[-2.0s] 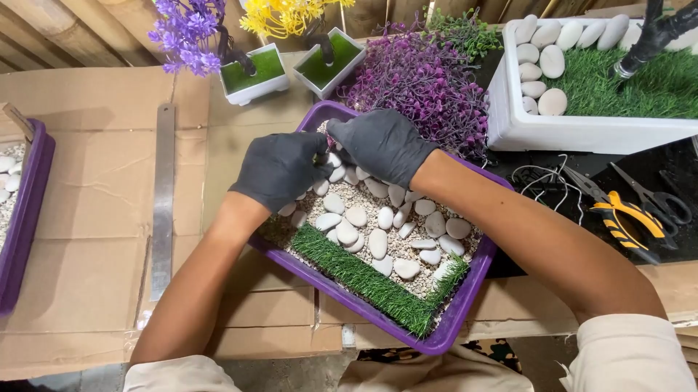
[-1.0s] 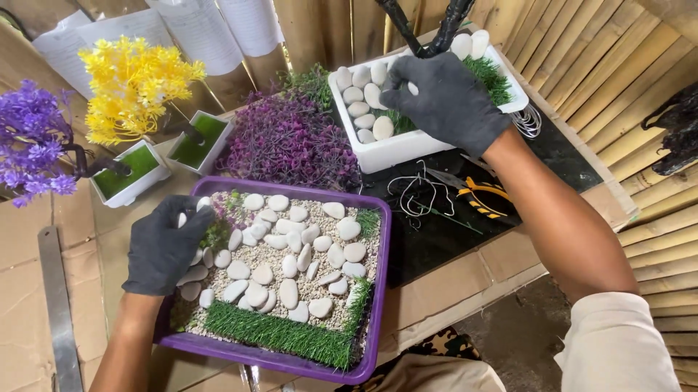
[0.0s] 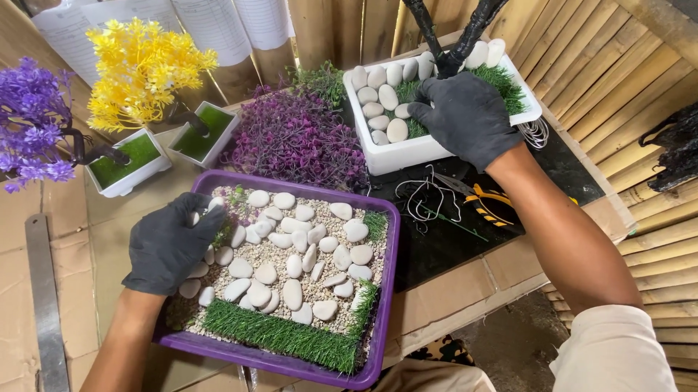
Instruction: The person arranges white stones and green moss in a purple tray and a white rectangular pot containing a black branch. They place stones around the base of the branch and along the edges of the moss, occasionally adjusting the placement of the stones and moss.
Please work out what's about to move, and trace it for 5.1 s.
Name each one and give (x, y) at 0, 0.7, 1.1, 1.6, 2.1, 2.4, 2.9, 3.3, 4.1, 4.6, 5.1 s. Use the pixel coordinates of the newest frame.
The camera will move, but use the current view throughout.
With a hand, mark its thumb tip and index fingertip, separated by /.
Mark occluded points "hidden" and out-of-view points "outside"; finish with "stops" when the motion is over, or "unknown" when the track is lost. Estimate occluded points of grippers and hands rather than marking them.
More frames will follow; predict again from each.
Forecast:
white oval stone: hidden hidden hidden hidden hidden hidden hidden hidden hidden (467, 100) (486, 90)
smooth white pebble: (195, 218) (197, 217) (198, 219) (199, 219) (200, 219) (198, 218) (199, 219) (198, 219) (200, 220) (228, 180) (413, 86)
left hand: (221, 205)/(216, 205) (222, 205)/(219, 204) (224, 205)/(220, 206) (222, 207)/(218, 208) (222, 208)/(219, 211) (220, 207)/(220, 210) (225, 208)/(219, 212) (224, 207)/(221, 212) (227, 211)/(210, 206) (259, 179)/(256, 157) (420, 88)/(401, 86)
right hand: (405, 106)/(422, 91) (402, 100)/(411, 87) (391, 105)/(380, 82) (397, 85)/(394, 90) (389, 93)/(398, 85) (399, 103)/(417, 95) (404, 113)/(412, 97) (402, 112)/(406, 95) (405, 110)/(409, 101) (439, 92)/(432, 86) (450, 76)/(455, 77)

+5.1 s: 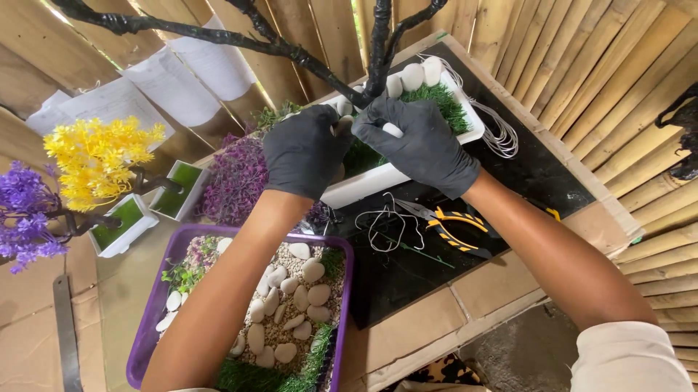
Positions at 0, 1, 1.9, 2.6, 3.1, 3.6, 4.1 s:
white oval stone: (393, 130) (400, 123) (401, 122) (400, 122) (403, 120) (404, 119) (393, 131)
left hand: (347, 127)/(334, 126) (344, 133)/(354, 116) (337, 131)/(349, 116) (337, 131)/(350, 117) (334, 130)/(346, 115) (349, 129)/(350, 106) (338, 113)/(342, 113)
right hand: (350, 124)/(359, 121) (367, 114)/(371, 114) (362, 114)/(367, 112) (361, 113)/(365, 115) (364, 111)/(365, 114) (363, 109)/(365, 113) (354, 130)/(346, 113)

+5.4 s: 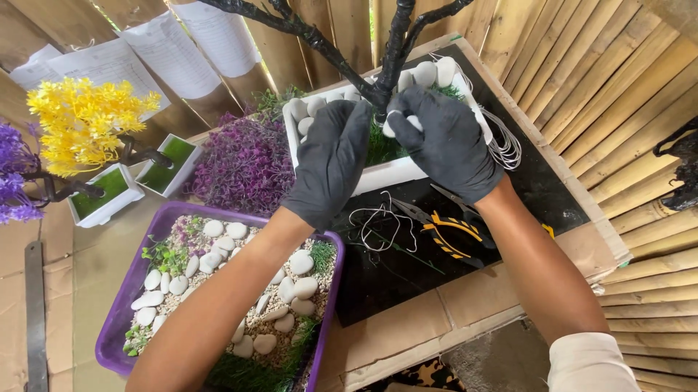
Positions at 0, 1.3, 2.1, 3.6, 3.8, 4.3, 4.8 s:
white oval stone: (414, 123) (408, 137) (401, 134) (413, 139) stops
rounded white stone: (390, 128) hidden (398, 151) stops
left hand: (373, 116)/(367, 110) (379, 150)/(378, 141) (363, 128)/(364, 119) (341, 113)/(342, 103) (354, 120)/(352, 116) (346, 114)/(344, 112) (352, 122)/(362, 111)
right hand: (383, 110)/(394, 107) (383, 139)/(391, 128) (402, 127)/(406, 115) (414, 116)/(412, 102) (411, 118)/(410, 105) (402, 121)/(400, 113) (401, 121)/(399, 113)

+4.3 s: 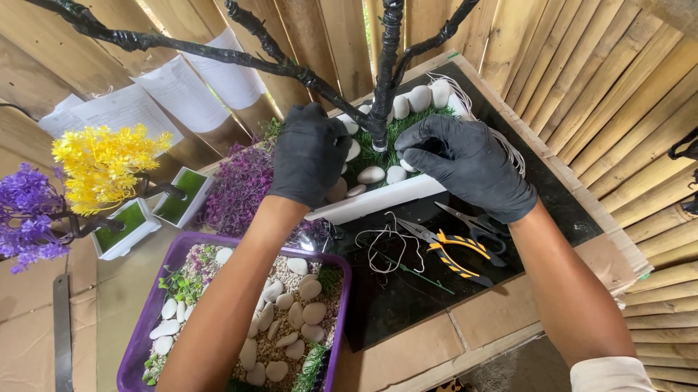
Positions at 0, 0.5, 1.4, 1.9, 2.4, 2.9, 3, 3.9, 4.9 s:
flat white oval stone: (371, 175) (371, 175) (371, 175) (371, 175) (371, 175) (369, 174) (366, 176) (396, 159) (410, 127)
left hand: (345, 139)/(343, 137) (350, 148)/(359, 137) (334, 150)/(344, 144) (362, 204)/(351, 156) (364, 196)/(350, 154) (364, 206)/(350, 155) (364, 210)/(351, 156) (352, 207)/(351, 189) (385, 210)/(389, 172)
right hand: (395, 147)/(393, 139) (394, 148)/(392, 140) (395, 148)/(393, 138) (399, 147)/(395, 136) (396, 150)/(394, 140) (376, 174)/(377, 171) (374, 187)/(375, 175) (377, 197)/(396, 172) (388, 172)/(401, 134)

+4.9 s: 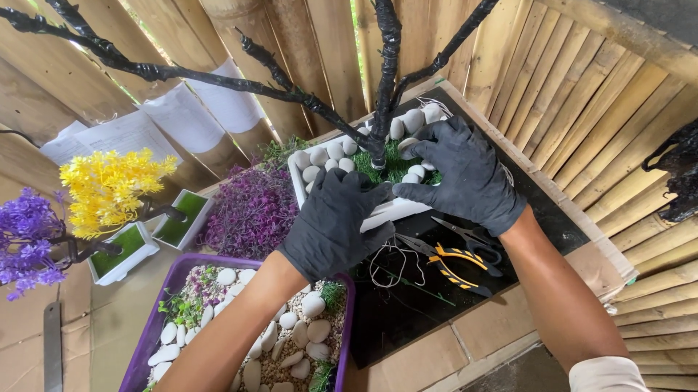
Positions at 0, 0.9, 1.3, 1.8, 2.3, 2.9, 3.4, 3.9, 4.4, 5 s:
flat white oval stone: (408, 146) (409, 159) (408, 159) (423, 135) (434, 131) (434, 132) (432, 132) (434, 132) (428, 133) (428, 133)
white egg-shaped stone: (429, 164) (429, 164) (429, 164) (429, 164) (429, 164) (429, 164) (429, 164) (429, 164) (440, 149) (423, 138)
left hand: (387, 224)/(390, 188) (389, 231)/(387, 196) (372, 223)/(372, 193) (369, 224)/(363, 201) (363, 227)/(370, 198) (368, 234)/(364, 188) (367, 233)/(362, 190) (368, 231)/(354, 183) stops
right hand: (390, 187)/(401, 153) (396, 186)/(411, 170) (397, 186)/(414, 172) (401, 178)/(420, 147) (407, 179)/(434, 140) (449, 129)/(458, 132) (443, 128)/(447, 126) (441, 135)/(439, 121) (435, 150)/(445, 145) (414, 140)/(435, 139)

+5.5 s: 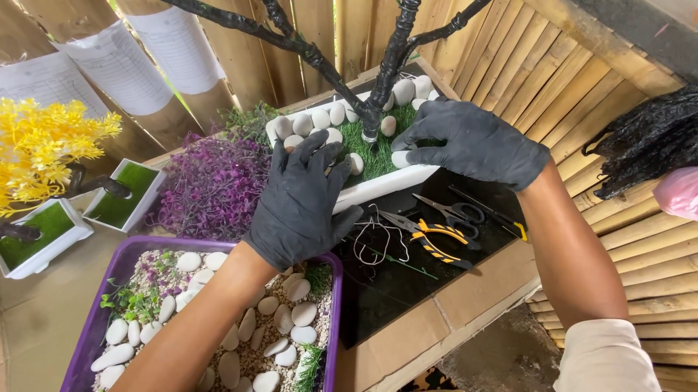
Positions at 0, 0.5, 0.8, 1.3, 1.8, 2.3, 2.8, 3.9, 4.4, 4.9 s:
rounded white stone: (401, 159) (392, 163) (391, 164) (389, 167) (389, 167) (389, 167) (389, 167) (388, 165) (389, 153) (442, 141)
small off-white stone: (354, 163) (366, 161) (365, 162) (403, 134) (428, 120) (424, 123) (424, 123) hidden hidden (427, 123)
left hand: (361, 209)/(351, 166) (361, 211)/(364, 167) (359, 207)/(349, 169) (356, 206)/(339, 166) (354, 209)/(340, 168) (352, 207)/(338, 176) (354, 205)/(342, 167) stops
right hand: (406, 161)/(393, 149) (398, 165)/(394, 155) (359, 164)/(378, 156) (397, 145)/(403, 130) (427, 117)/(435, 104) (421, 125)/(429, 117) (425, 123)/(434, 121) (377, 155)/(380, 148) (382, 158)/(382, 142) (435, 135)/(443, 121)

